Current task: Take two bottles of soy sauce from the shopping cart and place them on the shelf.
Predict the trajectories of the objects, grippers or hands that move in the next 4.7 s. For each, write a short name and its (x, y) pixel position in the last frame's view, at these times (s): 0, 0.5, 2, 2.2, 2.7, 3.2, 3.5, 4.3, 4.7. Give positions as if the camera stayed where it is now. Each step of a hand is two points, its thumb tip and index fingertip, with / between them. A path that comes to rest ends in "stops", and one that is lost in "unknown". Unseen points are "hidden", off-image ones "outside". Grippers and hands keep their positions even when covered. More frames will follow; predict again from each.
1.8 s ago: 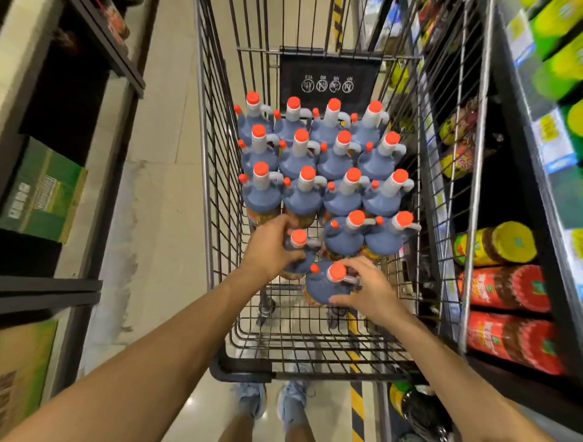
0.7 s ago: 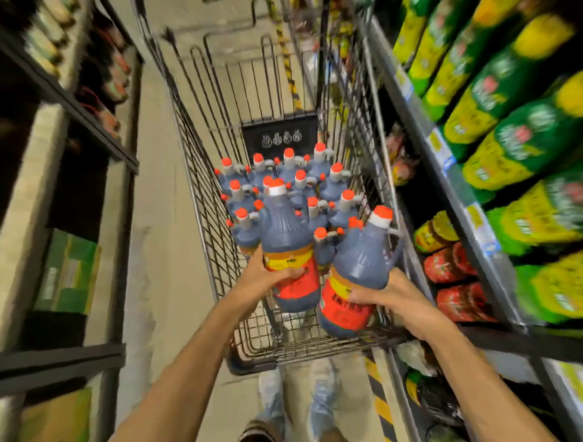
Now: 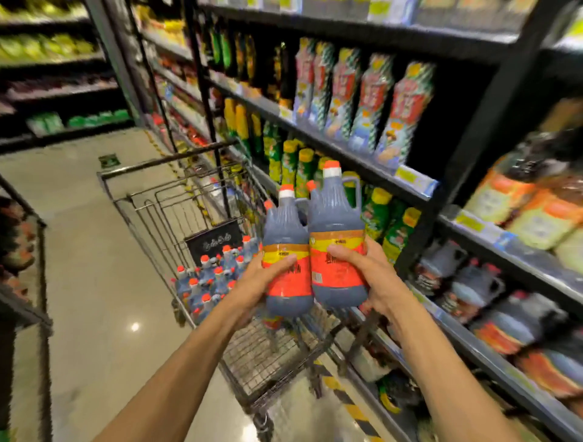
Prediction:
soy sauce jug with red label: (287, 255) (526, 330) hidden hidden hidden hidden hidden hidden hidden
soy sauce jug with red label: (336, 241) (545, 328) hidden hidden hidden hidden hidden hidden hidden
left hand: (300, 261)/(298, 254) (545, 376)/(533, 328) unknown
right hand: (326, 254)/(329, 232) outside unknown

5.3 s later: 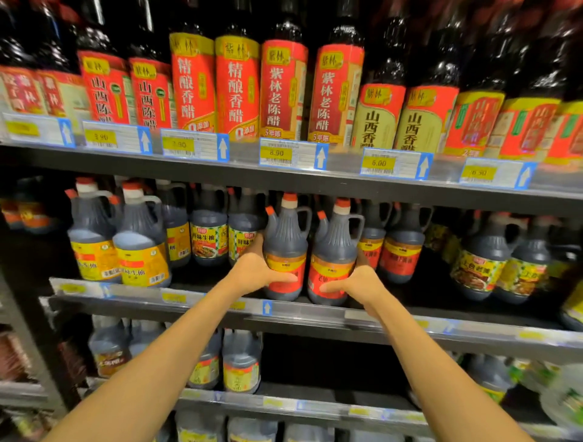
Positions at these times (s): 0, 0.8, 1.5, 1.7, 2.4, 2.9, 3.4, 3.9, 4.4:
soy sauce jug with red label: (333, 256) (331, 255) (320, 254) (320, 254) (320, 254) hidden hidden hidden hidden
left hand: (294, 278)/(270, 232) (293, 281)/(268, 236) (292, 290)/(265, 267) (275, 298)/(242, 256) outside unknown
right hand: (318, 291)/(337, 258) (316, 292)/(336, 254) (326, 294)/(349, 269) (313, 303)/(345, 267) outside unknown

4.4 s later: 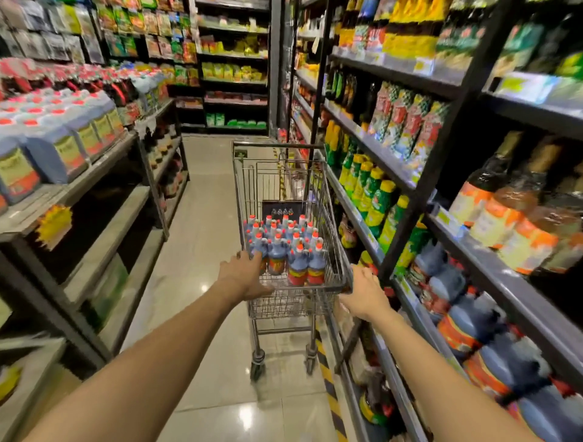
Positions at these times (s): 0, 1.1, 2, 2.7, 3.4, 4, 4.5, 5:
soy sauce jug with red label: (298, 265) (299, 261) (290, 264) (287, 259) (291, 189) (374, 191) outside hidden
soy sauce jug with red label: (316, 264) (316, 261) (309, 263) (310, 260) (324, 200) (412, 202) hidden hidden
left hand: (280, 286)/(262, 253) (307, 267)/(293, 261) (298, 273)/(286, 263) (297, 268)/(283, 259) (303, 190)/(301, 185) (395, 201)/(401, 192) outside unknown
right hand: (335, 289)/(350, 260) (308, 272)/(323, 265) (300, 274)/(309, 269) (301, 270)/(307, 262) (313, 201)/(326, 197) (404, 200)/(426, 195) unknown

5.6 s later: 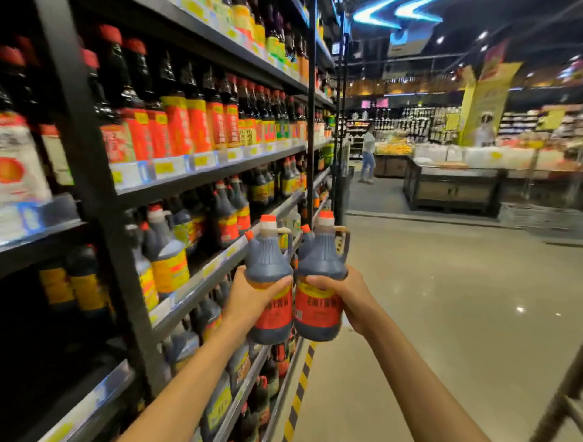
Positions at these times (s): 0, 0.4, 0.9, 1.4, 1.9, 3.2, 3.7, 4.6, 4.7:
soy sauce jug with red label: (269, 283) (294, 232) (281, 200) (275, 181) (268, 190) (259, 194) (266, 194) hidden hidden
soy sauce jug with red label: (321, 280) (326, 224) (303, 194) (286, 179) (267, 189) (258, 191) (274, 185) hidden hidden
left hand: (292, 277)/(274, 266) (308, 227)/(291, 225) (294, 198)/(276, 195) (286, 187)/(266, 182) (276, 196)/(254, 194) (265, 205)/(246, 199) (272, 212)/(257, 203) (377, 377)/(393, 424) (398, 402)/outside
right hand: (310, 279)/(311, 262) (317, 227)/(317, 217) (298, 198)/(298, 192) (282, 187)/(276, 182) (266, 199)/(254, 192) (257, 199)/(251, 187) (276, 205)/(277, 196) (345, 343)/(292, 312) (361, 372)/(303, 347)

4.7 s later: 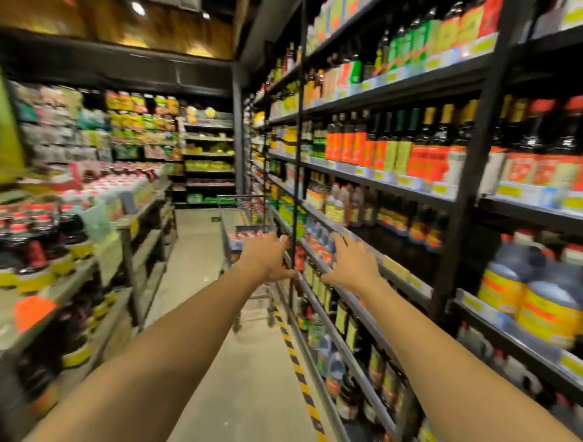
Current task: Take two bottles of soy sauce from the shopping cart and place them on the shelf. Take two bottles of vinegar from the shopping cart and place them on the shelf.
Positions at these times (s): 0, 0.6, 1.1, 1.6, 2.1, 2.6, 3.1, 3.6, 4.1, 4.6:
left hand: (299, 273)/(283, 239) (271, 259)/(253, 236) (245, 238)/(233, 224) (250, 226)/(241, 215) (247, 216)/(240, 209) (240, 223)/(234, 219) (243, 243)/(237, 242) (238, 249)/(229, 246) (240, 251)/(230, 249) (246, 254)/(236, 251)
right hand: (319, 275)/(334, 231) (298, 261)/(308, 231) (270, 247)/(278, 225) (269, 229)/(275, 215) (260, 218)/(263, 210) (250, 225)/(254, 222) (246, 245)/(250, 243) (239, 252)/(249, 248) (240, 252)/(249, 249) (245, 252)/(247, 251)

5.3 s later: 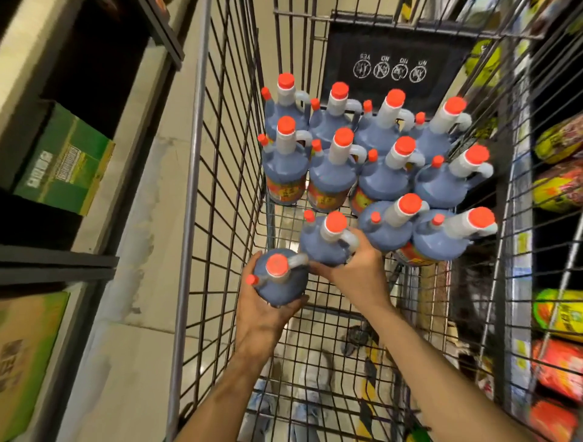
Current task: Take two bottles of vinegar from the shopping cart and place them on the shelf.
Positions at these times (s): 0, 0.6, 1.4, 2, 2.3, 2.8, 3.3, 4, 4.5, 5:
vinegar jug with orange label: (280, 278) (286, 260) hidden hidden hidden hidden hidden hidden hidden hidden
vinegar jug with orange label: (326, 241) (344, 265) hidden hidden hidden hidden hidden hidden hidden hidden
left hand: (305, 299)/(269, 257) (319, 286)/(281, 250) unknown
right hand: (309, 266)/(334, 237) (329, 304)/(348, 260) unknown

